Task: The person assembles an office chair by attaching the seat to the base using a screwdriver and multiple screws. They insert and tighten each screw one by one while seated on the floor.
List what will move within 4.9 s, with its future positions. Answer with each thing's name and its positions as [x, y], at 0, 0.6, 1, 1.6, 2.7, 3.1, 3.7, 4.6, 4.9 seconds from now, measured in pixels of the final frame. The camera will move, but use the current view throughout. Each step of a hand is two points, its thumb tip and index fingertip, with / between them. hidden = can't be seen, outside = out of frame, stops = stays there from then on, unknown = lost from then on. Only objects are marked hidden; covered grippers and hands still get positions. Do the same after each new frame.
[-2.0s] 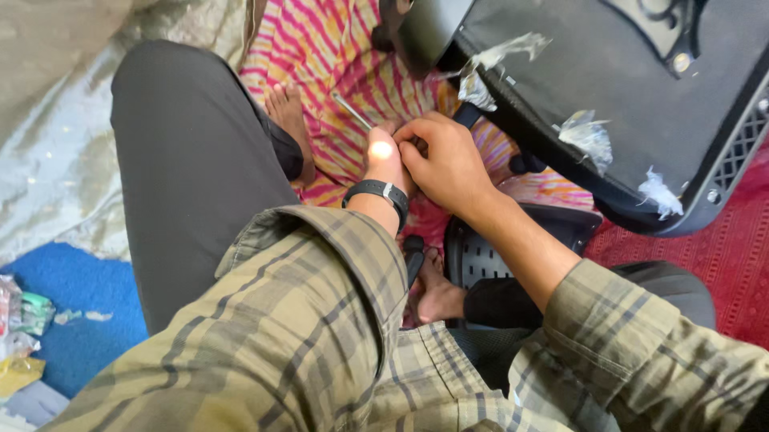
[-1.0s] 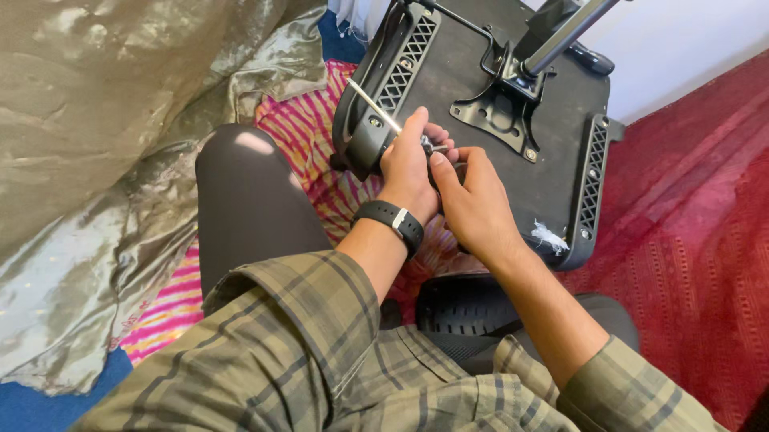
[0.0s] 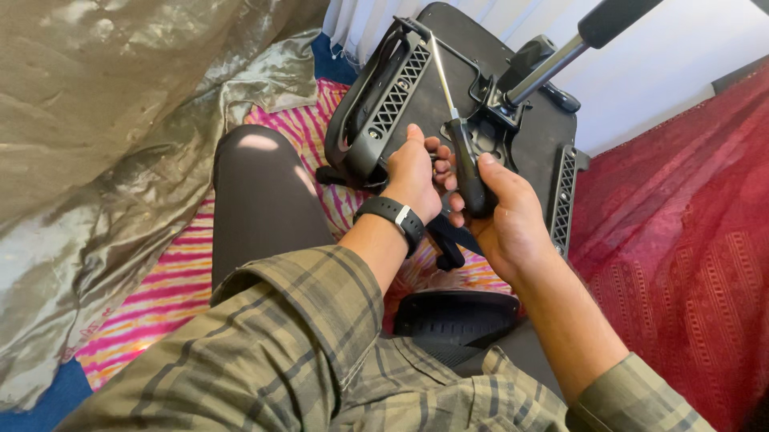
black-handled screwdriver: [457, 126] [508, 173] [503, 171] [504, 172] [545, 241] [551, 243] [565, 242] [537, 225] [524, 219]
handful of metal screws: hidden [442, 182] [452, 185] [457, 190] hidden hidden hidden [473, 174] [473, 174]
left hand: [411, 131]/[434, 146] [449, 167]/[456, 163] [464, 175]/[482, 171] [453, 149]/[461, 173] [452, 159]/[451, 171] [461, 187]/[461, 182] [464, 193]/[476, 183] [426, 134]/[428, 131] [447, 174]/[452, 159]
right hand: [487, 153]/[449, 157] [488, 191]/[484, 174] [484, 182]/[475, 176] [488, 179]/[479, 174] [546, 241]/[533, 251] [559, 250]/[552, 249] [577, 252]/[567, 255] [547, 236]/[538, 233] [520, 236]/[512, 231]

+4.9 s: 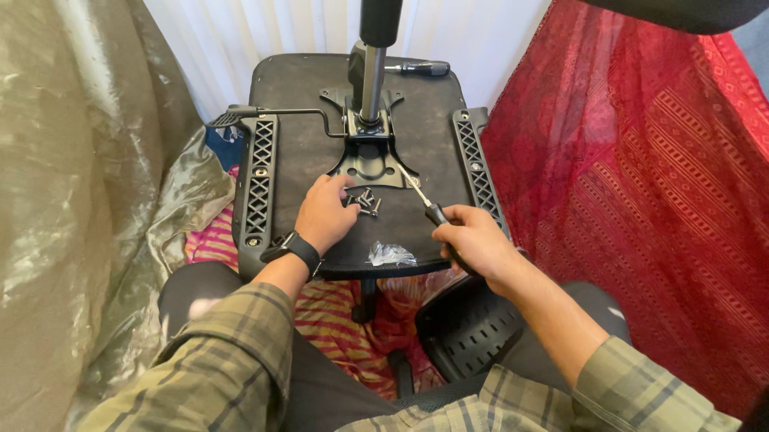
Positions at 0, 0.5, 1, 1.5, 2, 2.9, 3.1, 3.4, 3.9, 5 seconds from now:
black-handled screwdriver: [434, 212] [431, 215] [446, 217] [443, 219] [393, 211] [409, 197] [413, 199] [402, 208] [405, 203] [285, 184]
black office chair with wheeled base: [369, 134] [369, 134] [369, 134] [371, 132] [356, 130] [353, 131] [358, 124] [364, 124] [366, 123] [354, 100]
left hand: [353, 205]/[349, 189] [365, 215]/[365, 195] [363, 208]/[350, 183] [300, 206]/[252, 183] [286, 218]/[232, 197] [301, 232]/[251, 192] [306, 231]/[255, 191] [314, 234]/[261, 193] [319, 236]/[261, 199] [256, 223]/[249, 225]
right hand: [437, 232]/[431, 228] [435, 235]/[432, 233] [448, 239]/[447, 238] [447, 240]/[447, 238] [397, 232]/[403, 229] [410, 216]/[415, 212] [414, 218]/[419, 214] [400, 227]/[409, 222] [402, 224]/[417, 213] [285, 208]/[299, 188]

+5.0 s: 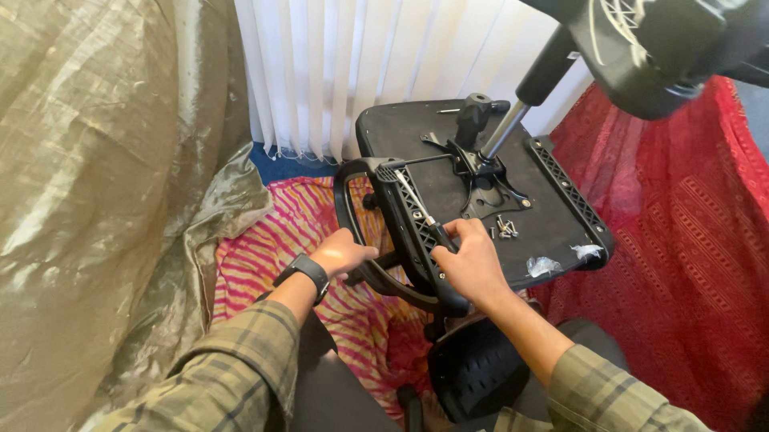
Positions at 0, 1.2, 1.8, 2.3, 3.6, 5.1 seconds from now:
black-handled screwdriver: [437, 229] [340, 159] [335, 161] [327, 170] [325, 249] [334, 226]
black office chair with wheeled base: [481, 170] [443, 132] stops
left hand: [373, 253]/[356, 252] [246, 220]/[233, 241] [249, 207]/[241, 221] [252, 182]/[247, 197] [310, 214]/[311, 208] [336, 220]/[338, 219]
right hand: [439, 249]/[445, 234] [340, 176]/[349, 171] [334, 175]/[341, 175] [324, 183]/[335, 181] [318, 251]/[325, 248] [325, 229]/[325, 227]

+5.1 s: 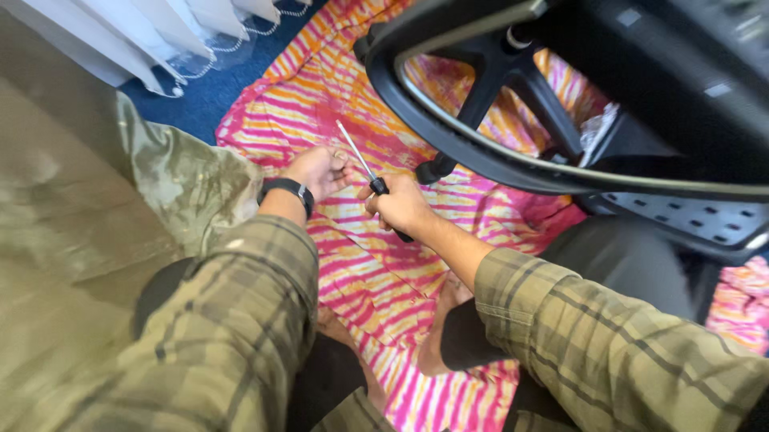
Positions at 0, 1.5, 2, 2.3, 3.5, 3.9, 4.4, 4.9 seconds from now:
black-handled screwdriver: [377, 185] [538, 295] [631, 176] [716, 71] [661, 35] [691, 25] [745, 23] outside
black office chair with wheeled base: [601, 84] [601, 84] [601, 84] outside outside outside outside outside
left hand: [342, 159]/[343, 155] [455, 310]/[479, 311] [484, 250]/[492, 239] [510, 208]/[515, 199] [645, 127]/[584, 139] [708, 115]/[649, 128] [726, 149]/[650, 149] [696, 158]/[633, 155]
right hand: [371, 203]/[367, 199] [532, 339]/[531, 312] [607, 211]/[629, 230] [693, 104]/[707, 126] [647, 60]/[659, 75] [676, 51]/[681, 71] [736, 51]/[732, 64] [764, 82]/[759, 92]

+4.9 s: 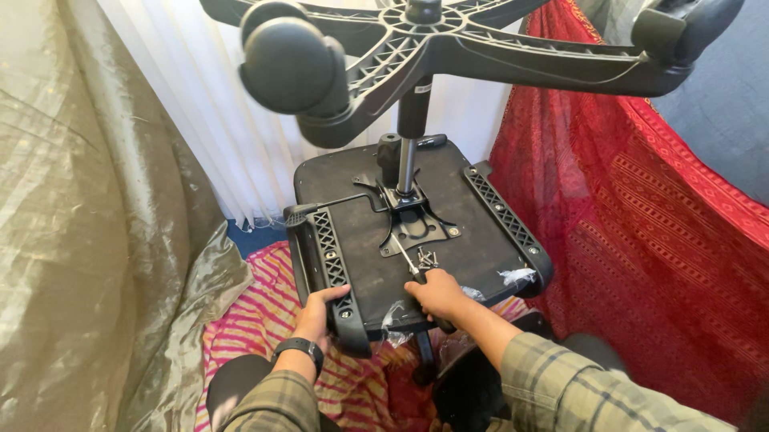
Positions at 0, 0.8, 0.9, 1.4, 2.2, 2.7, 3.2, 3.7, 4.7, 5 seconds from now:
black-handled screwdriver: [417, 275] [408, 279] [409, 278] [433, 249] [437, 252] [437, 250] [438, 250] [440, 249] [474, 237] [486, 228]
left hand: [343, 289]/[345, 289] [338, 286]/[338, 290] [338, 283]/[342, 288] [335, 280]/[342, 285] [336, 280]/[344, 287] [335, 278]/[331, 290] [334, 277]/[329, 295] [335, 277]/[331, 293] [324, 279]/[304, 291] [344, 269]/[334, 262]
right hand: [406, 285]/[420, 297] [402, 289]/[416, 302] [402, 288]/[416, 298] [425, 257]/[437, 260] [427, 259]/[439, 271] [425, 257]/[437, 270] [427, 257]/[438, 269] [428, 258]/[439, 270] [462, 247]/[467, 257] [476, 237]/[480, 246]

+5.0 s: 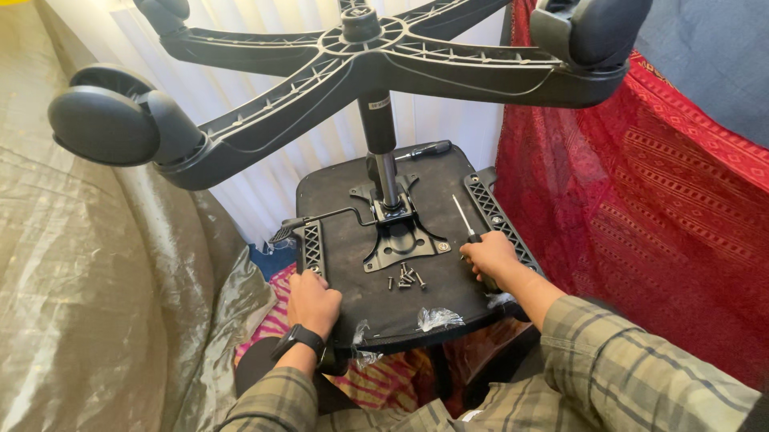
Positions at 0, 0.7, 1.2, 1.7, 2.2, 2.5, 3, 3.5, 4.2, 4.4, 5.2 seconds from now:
black-handled screwdriver: [473, 239] [444, 246] [438, 253] [443, 254] [442, 261] [444, 261] [437, 258] [439, 262] [436, 259] [423, 255] [412, 264]
small metal washer: hidden hidden [427, 272] [434, 275] [434, 275] [434, 275] [434, 275] [430, 275] [416, 269] [412, 267] hidden
single metal screw: hidden hidden hidden hidden hidden hidden hidden hidden [381, 268] [391, 268] [399, 277]
left hand: [327, 292]/[319, 285] [362, 277]/[364, 271] [361, 278]/[366, 274] [397, 275]/[394, 263] [424, 292]/[425, 288] [400, 287]/[402, 278] [403, 288]/[398, 272] [409, 282]/[398, 275] [384, 273]/[374, 266] [392, 275]/[384, 267] [400, 284]/[393, 278]
right hand: [463, 250]/[468, 258] [432, 255]/[430, 261] [431, 271]/[432, 267] [440, 268]/[443, 266] [438, 279]/[445, 273] [438, 278]/[447, 277] [435, 270]/[438, 273] [431, 276]/[437, 263] [430, 272]/[433, 271] [412, 269]/[414, 265] [402, 280]/[401, 273]

